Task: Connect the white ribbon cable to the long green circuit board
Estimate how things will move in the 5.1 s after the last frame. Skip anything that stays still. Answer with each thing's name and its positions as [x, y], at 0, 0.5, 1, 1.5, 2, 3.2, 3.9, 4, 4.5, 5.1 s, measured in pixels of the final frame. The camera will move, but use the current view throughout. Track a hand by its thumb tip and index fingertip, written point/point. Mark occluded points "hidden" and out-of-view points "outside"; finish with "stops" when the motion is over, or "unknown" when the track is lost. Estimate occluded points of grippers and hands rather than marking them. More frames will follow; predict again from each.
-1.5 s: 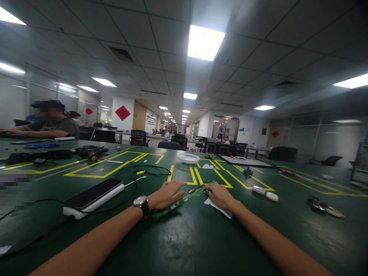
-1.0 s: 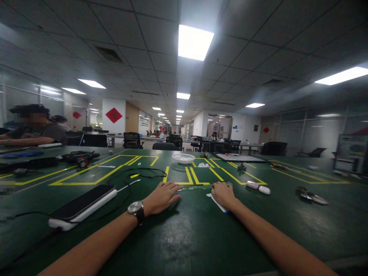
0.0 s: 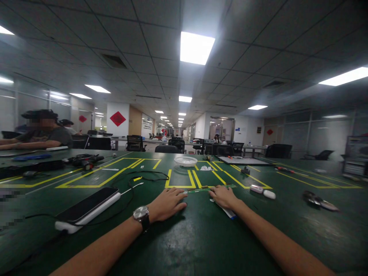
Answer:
long green circuit board: [198, 190] [183, 230] [183, 230] [184, 231] [181, 232] [193, 194] [197, 193] [196, 192] [187, 226] [189, 226]
short white ribbon cable piece: hidden [225, 195] [212, 195] [193, 203] [190, 203] hidden hidden hidden [223, 198] [219, 193]
left hand: [187, 205]/[190, 197] [186, 211]/[188, 200] [186, 212]/[188, 200] [186, 212]/[187, 200] [185, 212]/[189, 201] [181, 195]/[183, 192] [182, 197]/[184, 194] [182, 196]/[184, 193] [185, 211]/[188, 199] [186, 212]/[188, 202]
right hand: [211, 190]/[211, 192] [200, 200]/[196, 202] [213, 197]/[216, 198] [194, 203]/[198, 203] [191, 204]/[193, 204] [214, 188]/[216, 194] [216, 186]/[213, 185] [212, 187]/[210, 187] [192, 212]/[184, 205] [220, 196]/[218, 192]

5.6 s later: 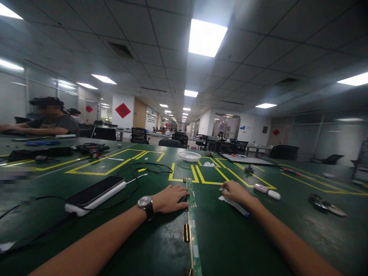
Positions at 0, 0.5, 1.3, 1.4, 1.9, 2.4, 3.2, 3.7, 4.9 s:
long green circuit board: [191, 219] [192, 219] [192, 220] [193, 220] [193, 221] [189, 219] [190, 216] [206, 189] [205, 189]
short white ribbon cable piece: [222, 189] [219, 191] [197, 195] [197, 195] [195, 195] [197, 195] hidden hidden hidden
left hand: [190, 204]/[192, 195] [190, 204]/[192, 195] [191, 205]/[193, 195] [191, 205]/[193, 195] [190, 204]/[193, 196] [190, 204]/[197, 196] [190, 191]/[192, 189] [206, 223]/[205, 221] [160, 174]/[156, 168]
right hand: [224, 192]/[222, 189] [221, 193]/[220, 191] [202, 197]/[199, 196] [202, 196]/[198, 197] [200, 196]/[197, 197] [201, 197]/[200, 195] [199, 197]/[189, 194] [220, 185]/[218, 184] [219, 185]/[217, 185]

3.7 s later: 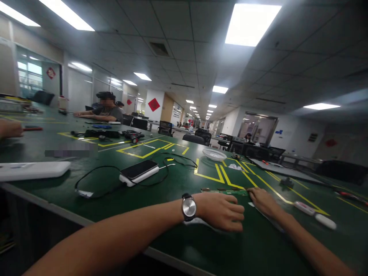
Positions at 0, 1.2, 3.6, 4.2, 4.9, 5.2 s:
long green circuit board: [231, 192] [231, 192] [220, 205] [220, 221] stops
short white ribbon cable piece: hidden hidden [264, 202] [253, 199] [240, 198] [227, 198]
left hand: [238, 228]/[235, 225] [189, 167]/[185, 161] [211, 191]/[211, 182] [217, 198]/[220, 193] [218, 204]/[219, 197] [218, 204]/[220, 196]
right hand: [250, 192]/[246, 191] [248, 192]/[245, 191] [231, 197]/[226, 189] [252, 198]/[251, 194] [240, 199]/[238, 198] [228, 200]/[226, 199]

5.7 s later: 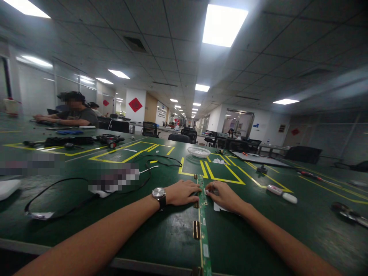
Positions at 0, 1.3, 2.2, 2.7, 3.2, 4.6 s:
long green circuit board: [203, 215] [207, 186] [203, 194] [206, 210] [207, 213] [202, 213]
short white ribbon cable piece: [207, 192] hidden hidden hidden [230, 190] [208, 190]
left hand: [200, 199]/[204, 192] [195, 185]/[197, 182] [193, 185]/[196, 181] [200, 198]/[203, 191] [200, 198]/[202, 192] [199, 198]/[206, 192]
right hand: [208, 194]/[206, 193] [230, 185]/[226, 184] [216, 187]/[213, 185] [227, 186]/[225, 181] [230, 190]/[227, 190] [209, 193]/[208, 194]

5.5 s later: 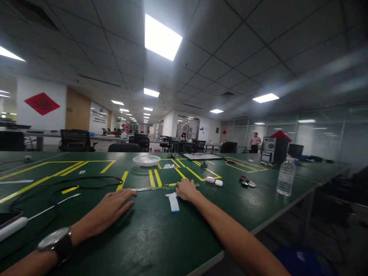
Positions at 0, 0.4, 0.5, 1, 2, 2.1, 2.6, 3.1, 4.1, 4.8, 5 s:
long green circuit board: [161, 187] [163, 187] [163, 187] [163, 187] [139, 217] [136, 222] [137, 236] [138, 235] [133, 234] [143, 201] [157, 188]
white ribbon cable with blue end: [173, 202] [173, 202] [173, 204] [176, 210] [172, 215] stops
short white ribbon cable piece: hidden hidden hidden hidden [180, 194] [180, 194] [173, 193] [151, 204] [145, 206] hidden hidden
left hand: [133, 202]/[137, 196] [134, 206]/[139, 200] [134, 206]/[138, 200] [134, 208]/[139, 203] [134, 208]/[140, 200] [135, 212]/[142, 201] [138, 213]/[142, 203] [137, 214]/[142, 205] [136, 215]/[144, 205] [132, 199]/[136, 195] [133, 201]/[137, 196]
right hand: [177, 189]/[178, 191] [168, 188]/[176, 187] [166, 189]/[176, 187] [164, 197]/[174, 186] [147, 213]/[144, 210] [145, 215]/[142, 211] [172, 194]/[177, 193] [157, 205]/[155, 203] [150, 207]/[150, 208] [163, 192]/[161, 194] [175, 184]/[177, 190]

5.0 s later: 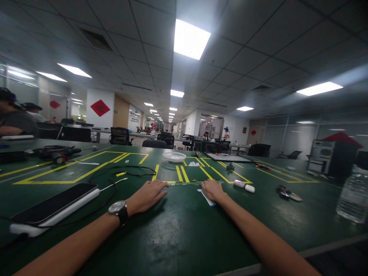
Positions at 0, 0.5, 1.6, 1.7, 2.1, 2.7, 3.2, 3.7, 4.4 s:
long green circuit board: [185, 184] [185, 184] [171, 218] [172, 221] [172, 222] [172, 222] [171, 222] [168, 220] [182, 182]
short white ribbon cable piece: hidden hidden [209, 192] [209, 192] [202, 190] [179, 201] [177, 201] [176, 200] hidden
left hand: [167, 192]/[170, 188] [168, 196]/[170, 193] [168, 200]/[172, 195] [168, 201]/[172, 197] [171, 202]/[173, 196] [171, 204]/[174, 198] [170, 204]/[175, 198] [170, 203]/[176, 199] [166, 194]/[170, 187]
right hand: [202, 183]/[204, 188] [198, 187]/[201, 181] [178, 205]/[171, 200] [184, 195]/[179, 191] [201, 192]/[202, 189] [184, 201]/[183, 202] [182, 202]/[180, 202] [180, 203]/[180, 202] [198, 186]/[199, 187]

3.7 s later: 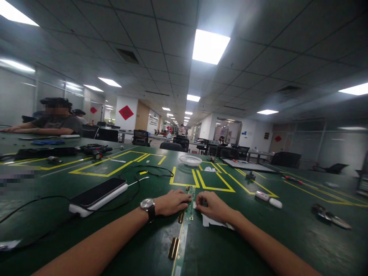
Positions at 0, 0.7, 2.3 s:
long green circuit board: [186, 223] [200, 187] [198, 188]
left hand: [188, 206]/[194, 204] [185, 197]/[188, 191] [185, 204]/[189, 198]
right hand: [197, 208]/[198, 207] [215, 193]/[216, 194] [212, 191]/[215, 186]

